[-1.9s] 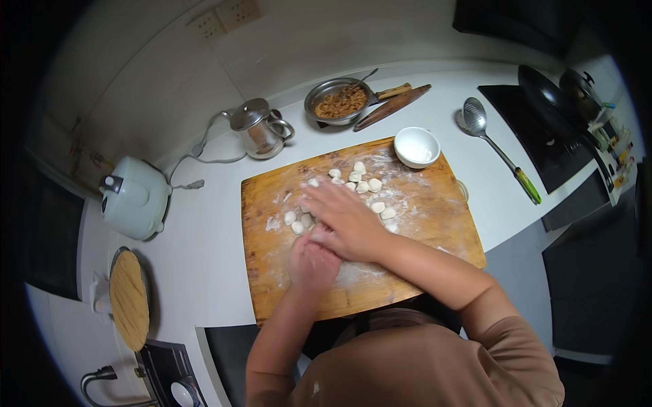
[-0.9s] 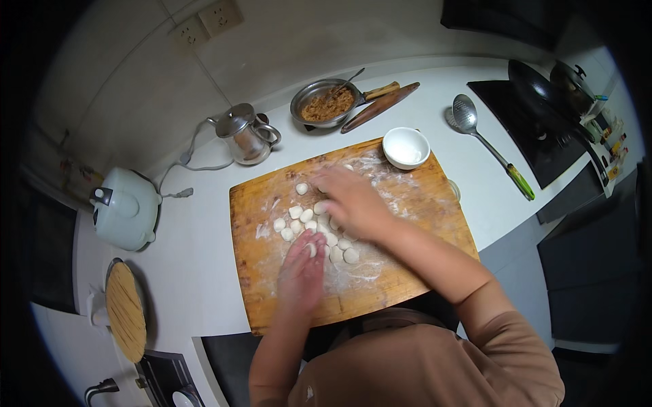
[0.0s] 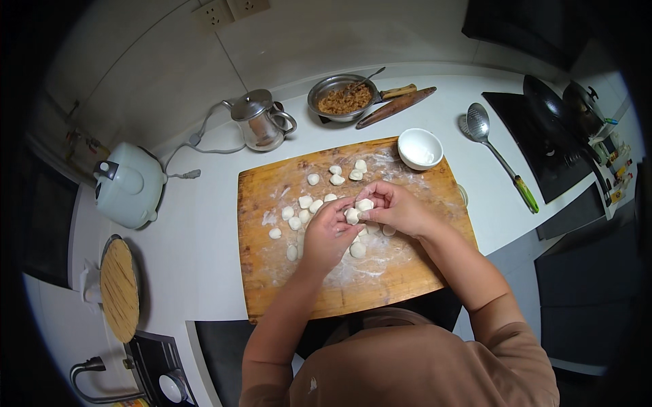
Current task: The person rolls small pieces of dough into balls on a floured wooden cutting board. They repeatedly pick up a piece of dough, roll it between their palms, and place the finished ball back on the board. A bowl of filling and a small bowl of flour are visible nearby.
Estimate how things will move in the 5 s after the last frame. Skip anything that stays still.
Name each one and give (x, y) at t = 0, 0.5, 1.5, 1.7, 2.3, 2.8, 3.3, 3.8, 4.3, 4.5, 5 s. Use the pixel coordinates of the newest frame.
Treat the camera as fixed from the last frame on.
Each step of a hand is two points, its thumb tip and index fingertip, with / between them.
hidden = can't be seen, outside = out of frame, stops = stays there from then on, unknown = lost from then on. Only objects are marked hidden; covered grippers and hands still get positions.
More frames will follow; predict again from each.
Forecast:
small white dough piece: (275, 233) (275, 233) (275, 233) (275, 233) (275, 233) (275, 233) (276, 234) (278, 232) (305, 268) stops
white dough ball: (351, 216) (344, 222) (287, 192) (282, 191) (282, 197) stops
white dough ball: (364, 205) (358, 214) (387, 183) (384, 183) (379, 190) stops
left hand: (359, 228)/(351, 201) (350, 228)/(347, 216) (294, 196)/(288, 183) (285, 198)/(279, 176) (283, 204)/(278, 183) (256, 231)/(249, 213) (277, 242)/(271, 226) (280, 240)/(276, 227) (308, 270)/(312, 248) stops
right hand: (361, 214)/(356, 201) (356, 215)/(350, 209) (385, 187)/(380, 176) (382, 188)/(378, 178) (386, 193)/(379, 182) (386, 199)/(381, 178) (382, 194)/(377, 181) (367, 204)/(361, 191) (317, 270)/(313, 266) (319, 272)/(317, 267) (322, 275)/(320, 266)

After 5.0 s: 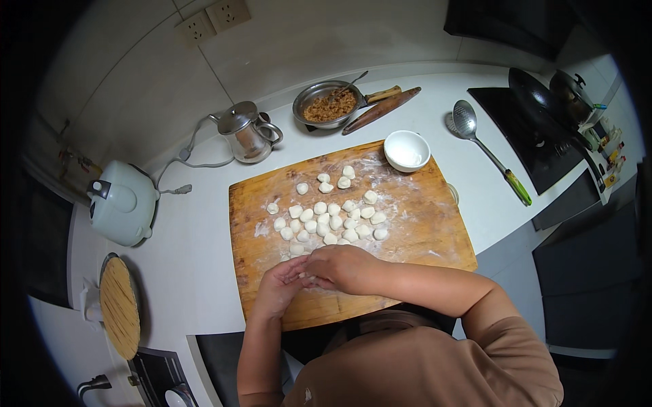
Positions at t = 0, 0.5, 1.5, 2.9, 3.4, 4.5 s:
small white dough piece: (304, 275) (299, 272) (256, 240) hidden (255, 241) (255, 241)
white dough ball: (272, 208) (272, 208) (275, 208) hidden hidden (311, 266)
left hand: (307, 279)/(308, 255) (302, 278)/(304, 260) (252, 244)/(247, 229) (237, 251)/(248, 198) (249, 237)/(271, 202) (290, 246)/(299, 232)
right hand: (317, 283)/(314, 274) (318, 279)/(315, 271) (278, 207)/(273, 203) (249, 277)/(229, 229) (266, 272)/(247, 218) (310, 185)/(303, 165)

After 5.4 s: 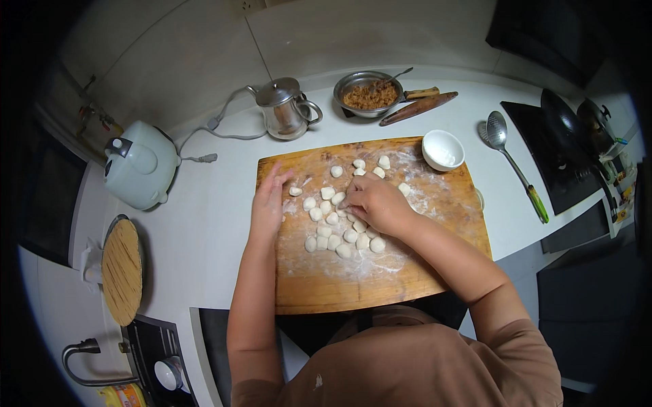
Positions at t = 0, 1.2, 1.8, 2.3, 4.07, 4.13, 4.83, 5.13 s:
white dough ball: (343, 205) (372, 213) (392, 211) (391, 212) hidden hidden hidden hidden
left hand: (278, 178)/(280, 164) (364, 231)/(367, 209) (385, 214)/(389, 217) (386, 216)/(389, 220) (346, 238)/(377, 212) (347, 231)/(378, 204) (338, 196)/(362, 175) (336, 202)/(357, 174)
right hand: (352, 212)/(348, 208) (392, 240)/(381, 216) (397, 220)/(390, 208) (403, 222)/(401, 211) (355, 277)/(340, 232) (348, 308)/(325, 260) (347, 279)/(337, 223) (348, 258)/(350, 191)

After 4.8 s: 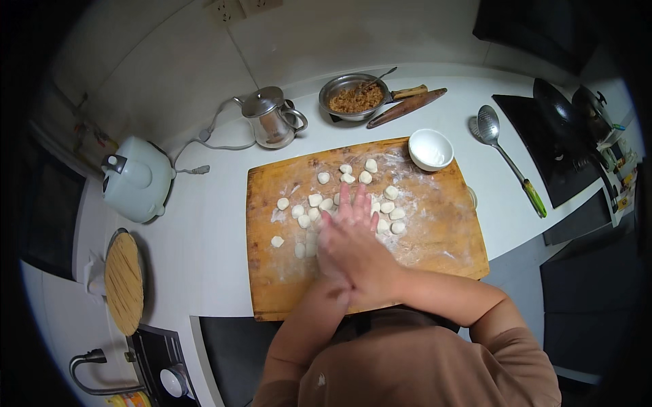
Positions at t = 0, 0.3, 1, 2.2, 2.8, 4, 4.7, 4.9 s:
small white dough piece: (277, 241) (277, 241) hidden (363, 289) (365, 286) (352, 286) (298, 268) (284, 263)
left hand: (319, 205)/(345, 181) (317, 211)/(339, 181) (288, 226)/(288, 219) (360, 294)/(359, 268) (365, 289)/(369, 280) (352, 289)/(352, 281) (308, 260)/(305, 245) (337, 254)/(334, 239)
right hand: (332, 287)/(318, 232) (332, 266)/(328, 200) (384, 202)/(381, 197) (373, 297)/(358, 286) (374, 292)/(367, 284) (369, 296)/(365, 289) (387, 244)/(381, 237) (365, 257)/(361, 243)

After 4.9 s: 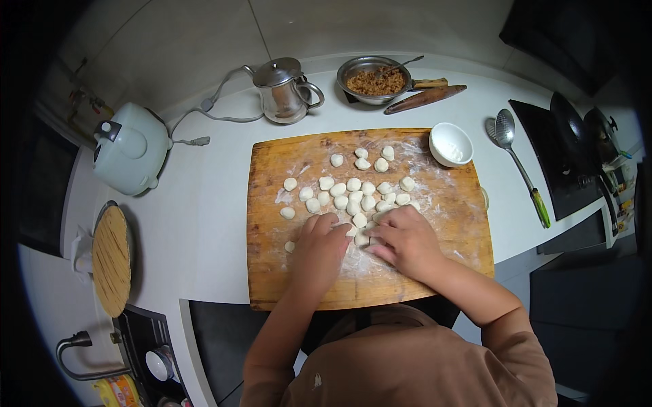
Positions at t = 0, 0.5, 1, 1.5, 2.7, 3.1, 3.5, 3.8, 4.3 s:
white dough ball: (375, 242) (371, 243) (385, 234) (399, 226) hidden (371, 242) (300, 225) (293, 218) hidden
white dough ball: hidden hidden hidden hidden hidden hidden (402, 198) (397, 198) (378, 207)
left hand: (347, 242)/(347, 225) (359, 254)/(358, 233) (353, 253)/(362, 235) (356, 250)/(365, 226) (317, 218)/(346, 187) (334, 231)/(361, 212) (299, 231)/(301, 211) (299, 227)/(296, 210) (321, 223)/(324, 208)
right hand: (378, 248)/(376, 233) (375, 251)/(377, 237) (377, 264)/(379, 245) (396, 241)/(401, 225) (325, 263)/(317, 208) (367, 196)/(363, 150) (415, 192)/(410, 183) (396, 204)/(397, 193) (381, 216)/(382, 204)

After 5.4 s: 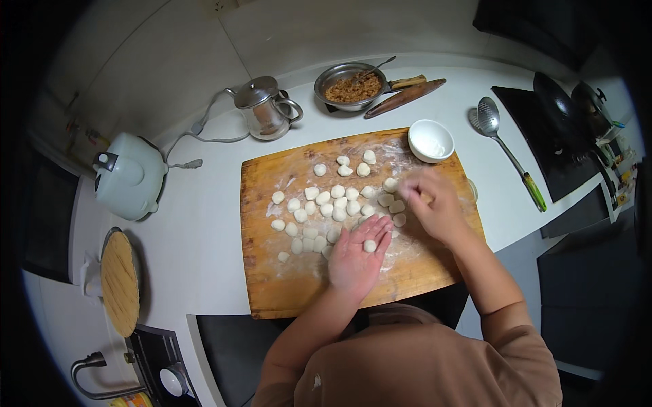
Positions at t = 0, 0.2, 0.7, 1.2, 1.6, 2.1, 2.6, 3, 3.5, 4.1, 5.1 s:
white dough ball: (370, 245) (356, 251) (361, 242) (362, 242) hidden hidden hidden hidden hidden hidden (427, 193)
tiny dough scrap: (395, 234) (395, 234) (377, 236) hidden hidden hidden hidden hidden hidden hidden hidden
left hand: (346, 228)/(376, 217) (348, 246)/(362, 221) (339, 235)/(362, 221) (360, 239)/(362, 219) (353, 231)/(373, 205) (335, 215)/(356, 183) (330, 229)/(354, 183) (351, 214)/(382, 193) (330, 216)/(368, 192) (274, 209)/(285, 186) (296, 250)/(291, 238)
right hand: (405, 200)/(401, 186) (408, 232)/(407, 224) (385, 243)/(386, 234) (381, 244)/(376, 235) (356, 246)/(344, 203) (334, 288)/(326, 222) (341, 268)/(343, 194) (354, 232)/(349, 165) (339, 284)/(318, 237) (388, 237)/(375, 226) (328, 225)/(320, 214)

